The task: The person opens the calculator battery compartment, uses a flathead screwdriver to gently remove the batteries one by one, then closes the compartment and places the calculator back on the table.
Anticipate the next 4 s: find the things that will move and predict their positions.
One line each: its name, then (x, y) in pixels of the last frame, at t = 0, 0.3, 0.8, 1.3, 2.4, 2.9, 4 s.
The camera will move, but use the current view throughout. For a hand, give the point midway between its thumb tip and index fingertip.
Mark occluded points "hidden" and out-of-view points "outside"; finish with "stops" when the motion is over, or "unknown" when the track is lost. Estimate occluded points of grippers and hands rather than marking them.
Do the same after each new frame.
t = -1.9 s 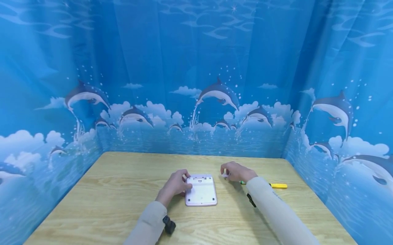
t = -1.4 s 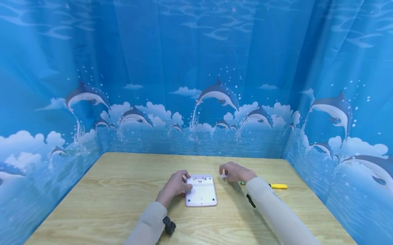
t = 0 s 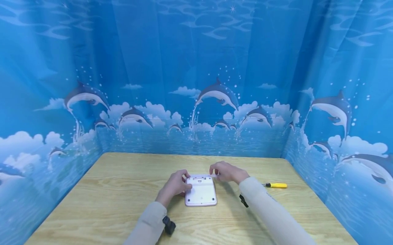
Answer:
small white battery cover: (214, 175) (213, 176) (210, 175) (209, 176) (204, 176) (202, 176) (199, 178)
right hand: (213, 177) (212, 177) (210, 177) (208, 177) (204, 177) (202, 177) (198, 179)

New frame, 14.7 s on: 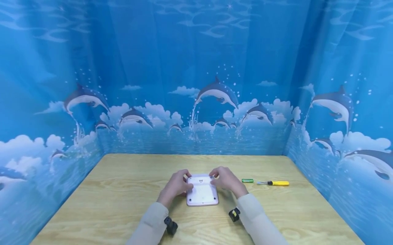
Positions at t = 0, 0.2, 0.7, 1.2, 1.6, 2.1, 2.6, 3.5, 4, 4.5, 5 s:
left hand: (191, 184) (191, 183) (191, 183) (191, 183) (191, 183) (190, 183) (190, 183) (190, 183) (189, 183) (186, 184) (186, 190)

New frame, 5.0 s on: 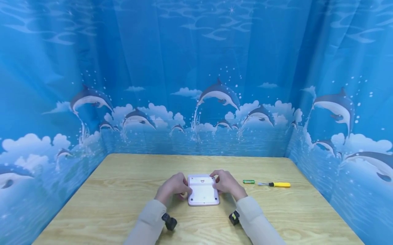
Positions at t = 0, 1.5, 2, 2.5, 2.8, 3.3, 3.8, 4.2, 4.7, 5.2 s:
white and pink calculator: (203, 190) (199, 183) (199, 181) (200, 180) (199, 179) (199, 179) (200, 179) (203, 179) (206, 181) (205, 183)
left hand: (188, 190) (191, 181) (190, 176) (192, 174) (193, 174) (196, 174) (200, 177) (204, 179) (206, 187) (209, 187)
right hand: (212, 182) (211, 183) (210, 183) (210, 181) (211, 177) (210, 170) (208, 164) (207, 166) (210, 173) (211, 175)

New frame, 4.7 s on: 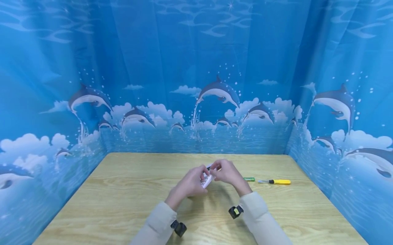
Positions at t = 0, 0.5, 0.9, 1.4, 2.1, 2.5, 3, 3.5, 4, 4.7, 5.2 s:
white and pink calculator: (206, 179) (205, 181) (201, 182) (199, 182) (200, 182) (201, 183) (201, 183) (202, 185) (201, 185) stops
left hand: (206, 185) (209, 185) (196, 176) (188, 176) (189, 177) (188, 176) (189, 175) (190, 176) (189, 176) stops

